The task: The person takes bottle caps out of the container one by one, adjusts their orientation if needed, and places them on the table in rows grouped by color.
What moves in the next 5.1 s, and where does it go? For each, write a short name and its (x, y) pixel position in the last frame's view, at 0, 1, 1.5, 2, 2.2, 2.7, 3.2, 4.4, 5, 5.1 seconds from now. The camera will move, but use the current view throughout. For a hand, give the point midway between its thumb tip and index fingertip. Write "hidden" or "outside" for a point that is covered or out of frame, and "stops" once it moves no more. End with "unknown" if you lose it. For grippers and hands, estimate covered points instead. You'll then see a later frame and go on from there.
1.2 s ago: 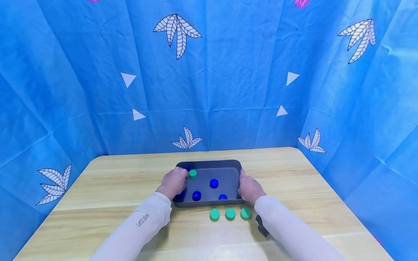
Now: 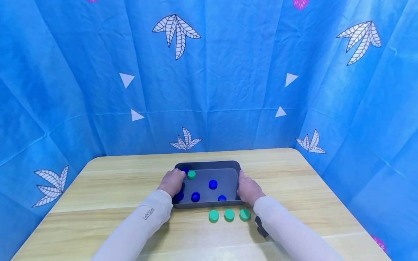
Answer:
green bottle cap: hidden (192, 183) (192, 185) (194, 187) (194, 188) (193, 192) (194, 195) (196, 200) (198, 206) (198, 207)
left hand: (179, 182) (190, 185) (191, 186) (192, 189) (193, 190) (193, 194) (193, 197) (195, 203) (196, 208) (196, 209)

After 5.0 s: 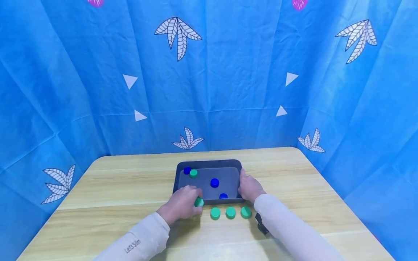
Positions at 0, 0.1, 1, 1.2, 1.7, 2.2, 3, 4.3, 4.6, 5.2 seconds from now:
green bottle cap: (199, 202) (199, 203) (200, 210) (200, 210) (199, 212) stops
left hand: (197, 205) (198, 205) (198, 215) (197, 215) (198, 217) (197, 218) (196, 219) (193, 173) (192, 175) (193, 178)

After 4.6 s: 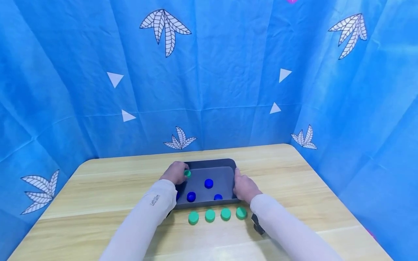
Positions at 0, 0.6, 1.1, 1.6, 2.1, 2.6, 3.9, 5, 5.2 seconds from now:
green bottle cap: (187, 173) (188, 178) (186, 178) (188, 179) (185, 184) (181, 194) (177, 216) (176, 219) (176, 221)
left hand: (185, 176) (186, 179) (185, 180) (188, 181) (186, 187) (181, 198) (175, 222) (176, 224) (178, 208)

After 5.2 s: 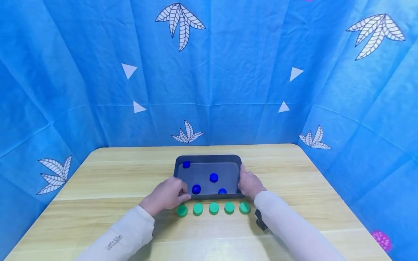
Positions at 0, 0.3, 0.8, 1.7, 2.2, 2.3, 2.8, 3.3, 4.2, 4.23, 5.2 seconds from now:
blue bottle cap: (182, 186) (184, 184) (186, 182) (182, 198) (182, 208) (182, 209) (181, 218) (181, 224) (179, 229) stops
left hand: (185, 199) (183, 188) (187, 184) (181, 200) (182, 210) (181, 212) (179, 222) (179, 230) (178, 236) (178, 236) (187, 204)

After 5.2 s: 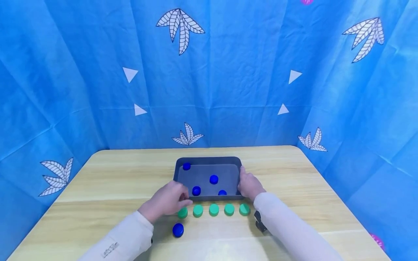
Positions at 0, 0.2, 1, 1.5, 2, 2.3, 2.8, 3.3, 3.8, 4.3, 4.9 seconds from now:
blue bottle cap: (196, 191) (196, 191) (199, 185) (200, 183) (200, 187) (200, 191) (199, 197) (199, 203) (199, 208) (199, 213) (199, 221)
left hand: (187, 205) (193, 195) (198, 189) (199, 186) (198, 191) (195, 196) (194, 202) (194, 209) (201, 210) (200, 217) (199, 227)

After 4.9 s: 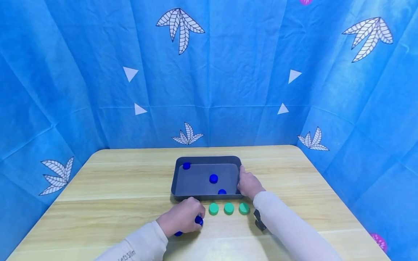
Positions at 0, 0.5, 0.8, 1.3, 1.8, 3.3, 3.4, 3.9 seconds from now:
left hand: (198, 226) (197, 231) (197, 232) (197, 232) (199, 227) (220, 192) (220, 192) (218, 189)

